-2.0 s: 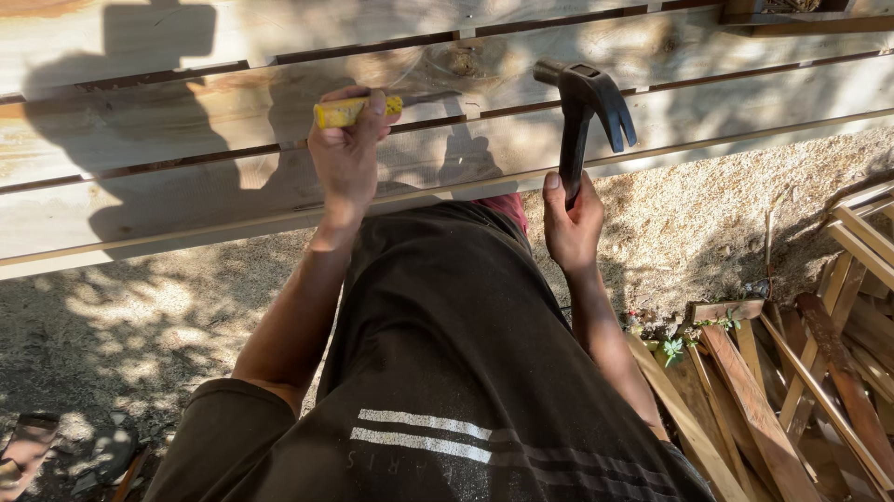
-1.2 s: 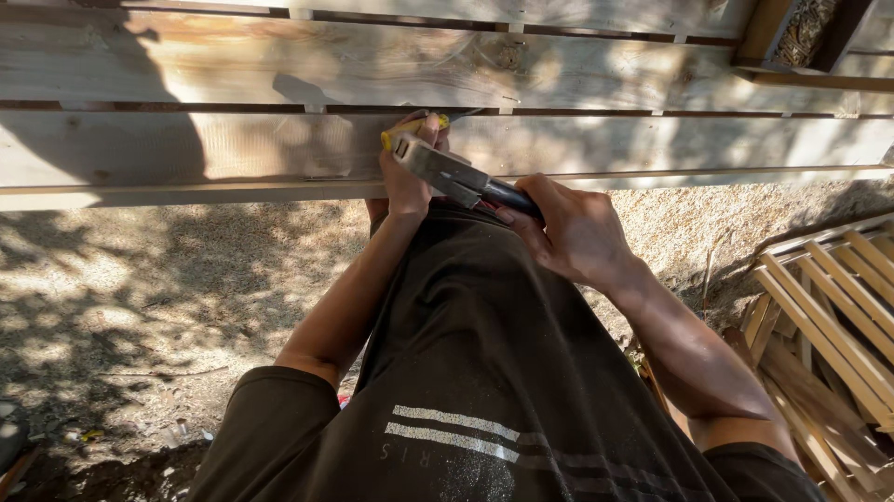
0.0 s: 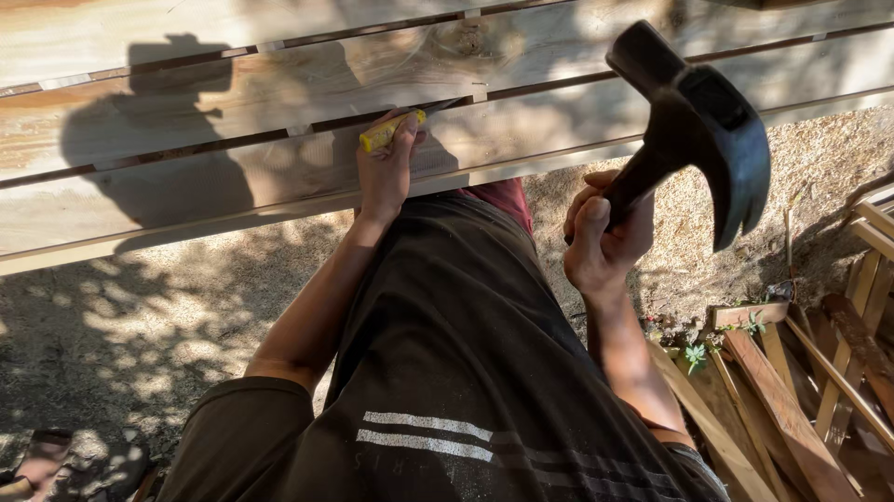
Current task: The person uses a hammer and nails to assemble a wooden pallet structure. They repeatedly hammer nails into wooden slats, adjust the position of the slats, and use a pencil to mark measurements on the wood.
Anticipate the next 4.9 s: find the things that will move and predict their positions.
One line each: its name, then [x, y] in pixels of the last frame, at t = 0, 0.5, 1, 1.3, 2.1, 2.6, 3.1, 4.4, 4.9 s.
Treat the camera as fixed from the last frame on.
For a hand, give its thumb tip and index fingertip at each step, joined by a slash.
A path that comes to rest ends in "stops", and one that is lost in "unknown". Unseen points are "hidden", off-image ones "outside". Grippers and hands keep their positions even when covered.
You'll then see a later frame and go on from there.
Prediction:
black claw hammer: [665, 144] [553, 109] [610, 140] [524, 112] [785, 203] [604, 108] [508, 44] outside outside
yellow-handled chisel: [405, 121] [405, 125] [415, 123] [347, 97] [312, 44] [307, 43] [300, 28] [298, 30] [291, 20]
left hand: [410, 123]/[410, 110] [410, 124]/[405, 110] [414, 123]/[409, 109] [350, 83]/[352, 82] [366, 75]/outside [341, 55]/outside [366, 79]/outside [365, 70]/outside [368, 74]/outside
right hand: [597, 206]/[593, 188] [537, 165]/[537, 174] [562, 195]/[549, 188] [522, 156]/[525, 167] [613, 194]/[607, 167] [548, 135]/[543, 129] [512, 102]/[519, 118] outside/[492, 7] [493, 11]/[505, 25]

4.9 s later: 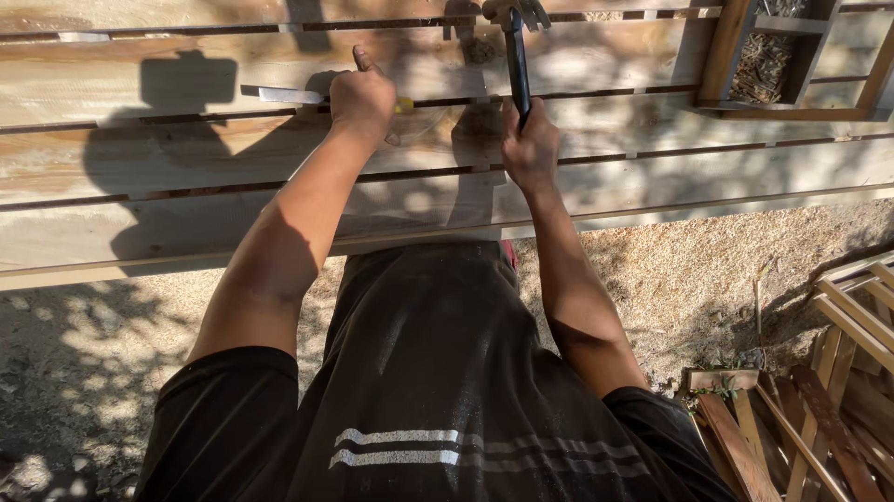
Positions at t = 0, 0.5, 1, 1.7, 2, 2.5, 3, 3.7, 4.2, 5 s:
black claw hammer: [517, 63] [631, 45] outside outside outside outside outside [645, 196] [778, 299] [885, 228]
yellow-handled chisel: [335, 99] [344, 114] [347, 106] [349, 116] [353, 133] [348, 114] [345, 86] [335, 73] stops
wooden nail caddy with compartments: [793, 53] [793, 53] [793, 53] [793, 53] [793, 53] [793, 53] [793, 53] [793, 53] outside outside
left hand: [393, 146]/[357, 54] [389, 130]/[374, 97] [390, 118]/[366, 82] [391, 119]/[365, 56] [395, 138]/[362, 60] [389, 112]/[361, 60] [393, 125]/[364, 50] [384, 127]/[378, 39] outside/[842, 59] [636, 129]/[620, 143]
right hand: [507, 116]/[515, 126] [563, 108]/[558, 108] outside outside/[577, 6] outside/[527, 32] outside/[513, 23] outside/[521, 28] [632, 232]/[605, 256] [759, 314]/[724, 323] [882, 255]/[847, 274]

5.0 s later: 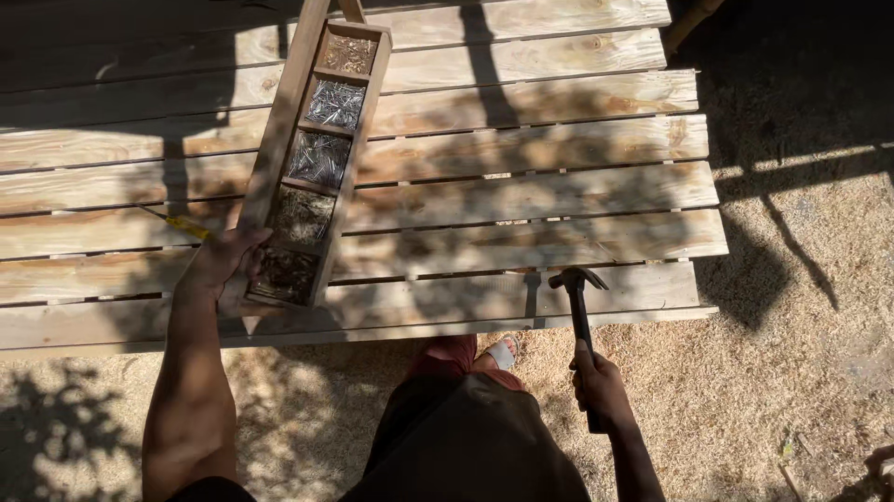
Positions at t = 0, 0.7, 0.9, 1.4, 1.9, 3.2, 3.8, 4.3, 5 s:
black claw hammer: [580, 323] [527, 239] [531, 236] [532, 208] [462, 60] outside [380, 2] outside [423, 64]
wooden nail caddy with compartments: [316, 160] [277, 179] stops
left hand: [267, 232]/[268, 244] [292, 127]/[289, 125] [291, 116]/[291, 112] [300, 106]/[299, 107] [384, 2]/[380, 7] [373, 26]/[352, 12] [275, 115]/[267, 113] [278, 113]/[281, 123] [383, 60]/[381, 58]
right hand: [579, 348]/[570, 374] [527, 254]/[536, 279] [532, 248]/[543, 275] [546, 210]/[547, 239] [468, 73]/[465, 101] outside [378, 20]/[394, 39] outside [427, 81]/[434, 104]

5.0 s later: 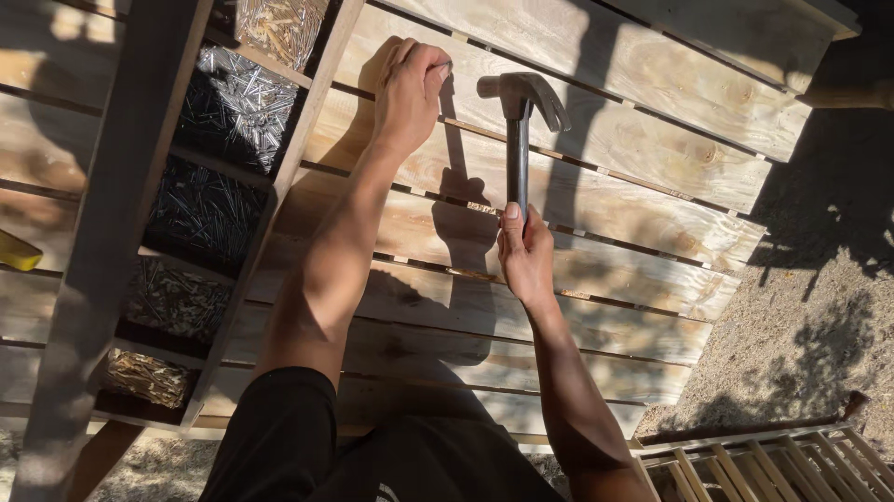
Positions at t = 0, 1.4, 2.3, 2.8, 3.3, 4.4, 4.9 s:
black claw hammer: [517, 151] [485, 105] [492, 224] [594, 309] [552, 347] [445, 322] [436, 334]
left hand: [444, 61]/[442, 56] [225, 93]/[200, 75] [419, 152]/[421, 148] [317, 126]/[334, 127] [231, 97]/[225, 92] [403, 235]/[400, 232] unknown
right hand: [513, 195]/[502, 220] [479, 171]/[486, 196] [483, 291]/[482, 299] [507, 355]/[505, 333] [495, 339]/[507, 293] [431, 363]/[447, 373] [426, 369]/[439, 374]

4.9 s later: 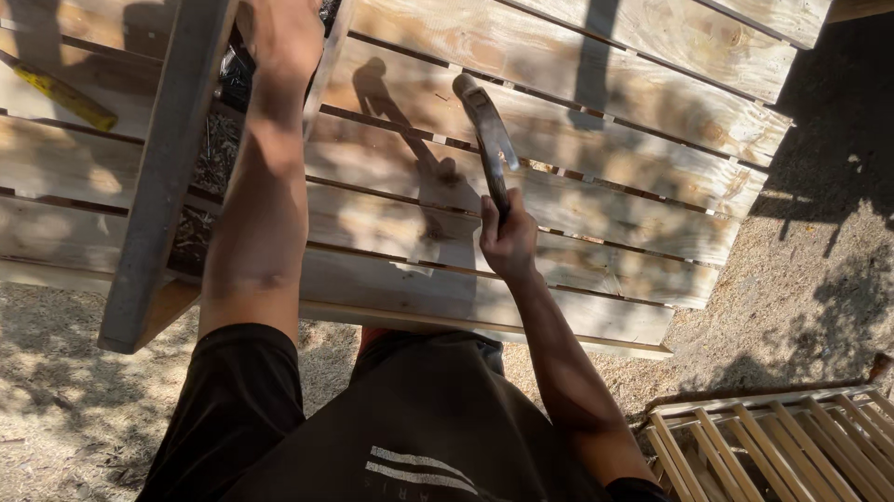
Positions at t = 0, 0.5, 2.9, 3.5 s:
black claw hammer: [492, 156] [480, 151] [474, 223] [464, 281]
right hand: [483, 189]/[494, 203] [475, 192]/[482, 209] [472, 250]/[476, 260] [480, 323]/[479, 327]

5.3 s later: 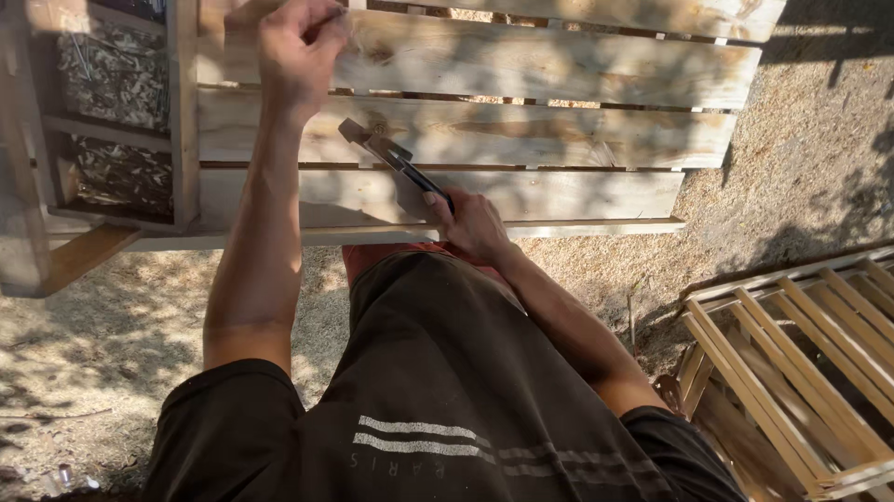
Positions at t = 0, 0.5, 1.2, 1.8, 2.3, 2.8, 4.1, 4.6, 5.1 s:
black claw hammer: [402, 166] [612, 204] [704, 197] [569, 175] [616, 156] [576, 189] [616, 87] [607, 91] [598, 109]
left hand: [341, 12]/[341, 16] [548, 143]/[549, 140] [531, 127]/[533, 109] unknown
right hand: [433, 200]/[445, 212] [612, 235]/[594, 259] [673, 262]/[635, 254] [571, 204]/[562, 228] [605, 194]/[572, 213] [573, 211]/[557, 236] [624, 107]/[606, 135] [612, 111]/[598, 137] [599, 126]/[589, 152]

